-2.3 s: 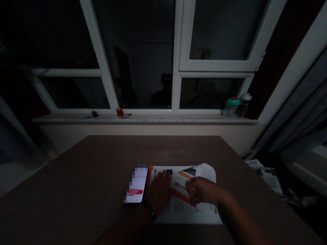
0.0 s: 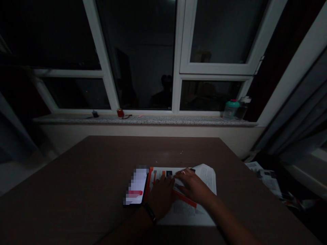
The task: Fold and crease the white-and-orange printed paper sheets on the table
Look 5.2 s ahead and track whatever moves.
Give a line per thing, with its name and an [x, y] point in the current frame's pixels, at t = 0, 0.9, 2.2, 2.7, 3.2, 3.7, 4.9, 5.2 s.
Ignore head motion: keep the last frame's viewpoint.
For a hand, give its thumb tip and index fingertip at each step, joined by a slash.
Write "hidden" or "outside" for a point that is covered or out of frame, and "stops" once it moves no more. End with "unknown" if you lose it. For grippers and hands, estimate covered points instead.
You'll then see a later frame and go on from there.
white-and-orange printed paper sheet: [193, 184] [193, 185] [193, 185] [190, 201] [183, 202] stops
left hand: [175, 194]/[176, 181] [173, 191]/[176, 182] [175, 191]/[177, 180] [174, 189]/[174, 178] [166, 186]/[171, 175] [161, 192]/[169, 177] [163, 198]/[173, 182] [163, 198]/[174, 182]
right hand: [182, 187]/[174, 178] [181, 188]/[174, 176] [185, 184]/[180, 177] [183, 184]/[181, 184] [182, 186]/[179, 186] [185, 192]/[179, 186] [183, 203]/[178, 186] [185, 208]/[178, 187]

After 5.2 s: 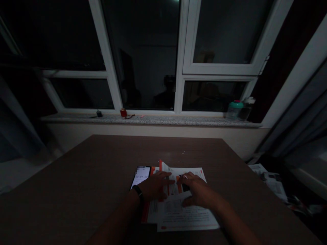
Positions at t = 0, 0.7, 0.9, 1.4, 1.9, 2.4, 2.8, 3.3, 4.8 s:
white-and-orange printed paper sheet: [184, 202] [185, 202] [185, 202] [185, 202] [185, 202] [185, 202] [184, 202] [179, 197] [167, 192]
left hand: [164, 197]/[175, 182] [166, 197]/[175, 184] [167, 199]/[175, 184] [166, 199]/[175, 183] [166, 199]/[175, 183] [166, 199]/[175, 184] [165, 199]/[174, 183] [169, 190]/[172, 180] [171, 191]/[173, 175]
right hand: [186, 209]/[180, 187] [185, 187]/[182, 182] [189, 179]/[189, 180] [187, 179]/[189, 180] [187, 182]/[189, 181] [190, 184]/[191, 182] [196, 189]/[194, 186] [192, 189]/[192, 187] [190, 183]/[184, 184]

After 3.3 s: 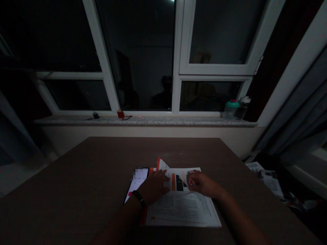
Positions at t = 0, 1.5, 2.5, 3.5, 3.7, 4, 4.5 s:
white-and-orange printed paper sheet: [177, 198] [165, 193] [163, 193] [163, 190] stops
left hand: [167, 191]/[170, 181] [170, 192]/[172, 176] [171, 196]/[176, 176] stops
right hand: [190, 189]/[191, 188] [189, 183]/[183, 184] [187, 180]/[183, 181] [179, 188]/[182, 185] [179, 188]/[183, 186] [180, 193]/[182, 189] [179, 194]/[182, 191]

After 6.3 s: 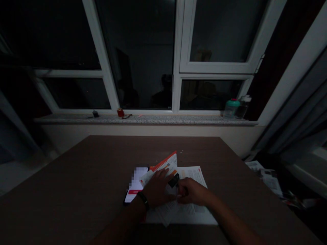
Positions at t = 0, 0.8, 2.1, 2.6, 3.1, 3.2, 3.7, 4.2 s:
left hand: [175, 201]/[176, 173] [174, 203]/[176, 173] [176, 201]/[178, 176] [175, 208]/[178, 178] stops
right hand: [180, 202]/[183, 196] [180, 193]/[183, 189] [181, 192]/[181, 188] [180, 193]/[181, 188] [179, 190]/[181, 187] [179, 186]/[181, 184] [180, 191]/[182, 189] [180, 189]/[182, 187]

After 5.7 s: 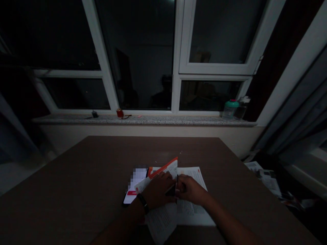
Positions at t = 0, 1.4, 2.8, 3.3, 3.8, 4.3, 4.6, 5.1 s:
white-and-orange printed paper sheet: [159, 199] [159, 204] [159, 204] [157, 211] [156, 214] stops
left hand: [178, 203]/[175, 188] [179, 210]/[181, 189] [175, 202]/[179, 186] [174, 194]/[177, 191] [176, 201]/[177, 195] [175, 199]/[175, 194] [174, 199]/[175, 192] [174, 199]/[177, 189]
right hand: [178, 194]/[181, 191] [179, 198]/[181, 193] [183, 178]/[185, 179] [181, 183]/[183, 183] [178, 193]/[180, 190] [178, 191]/[180, 189] [178, 189]/[180, 187] [180, 182]/[182, 183]

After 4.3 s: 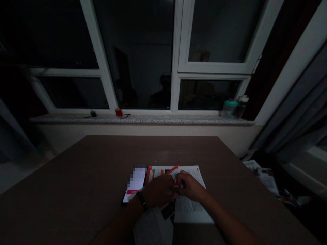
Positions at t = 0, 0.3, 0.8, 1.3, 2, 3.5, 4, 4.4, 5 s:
white-and-orange printed paper sheet: [155, 212] [155, 212] [155, 213] [155, 212] [154, 218] [153, 219] [151, 224] [151, 223] [152, 221]
left hand: [174, 197]/[174, 192] [173, 198]/[174, 191] [173, 197]/[176, 187] [173, 198]/[177, 186] [175, 203]/[177, 192] [175, 206]/[179, 187] [175, 207]/[179, 193] [175, 207]/[178, 194] [176, 208]/[179, 190]
right hand: [177, 190]/[179, 188] [177, 187]/[179, 185] [179, 181]/[181, 181] [182, 174]/[183, 175] [180, 183]/[182, 181] [183, 174]/[185, 174] [180, 181]/[183, 181] [184, 173]/[185, 175] [184, 173]/[186, 174]

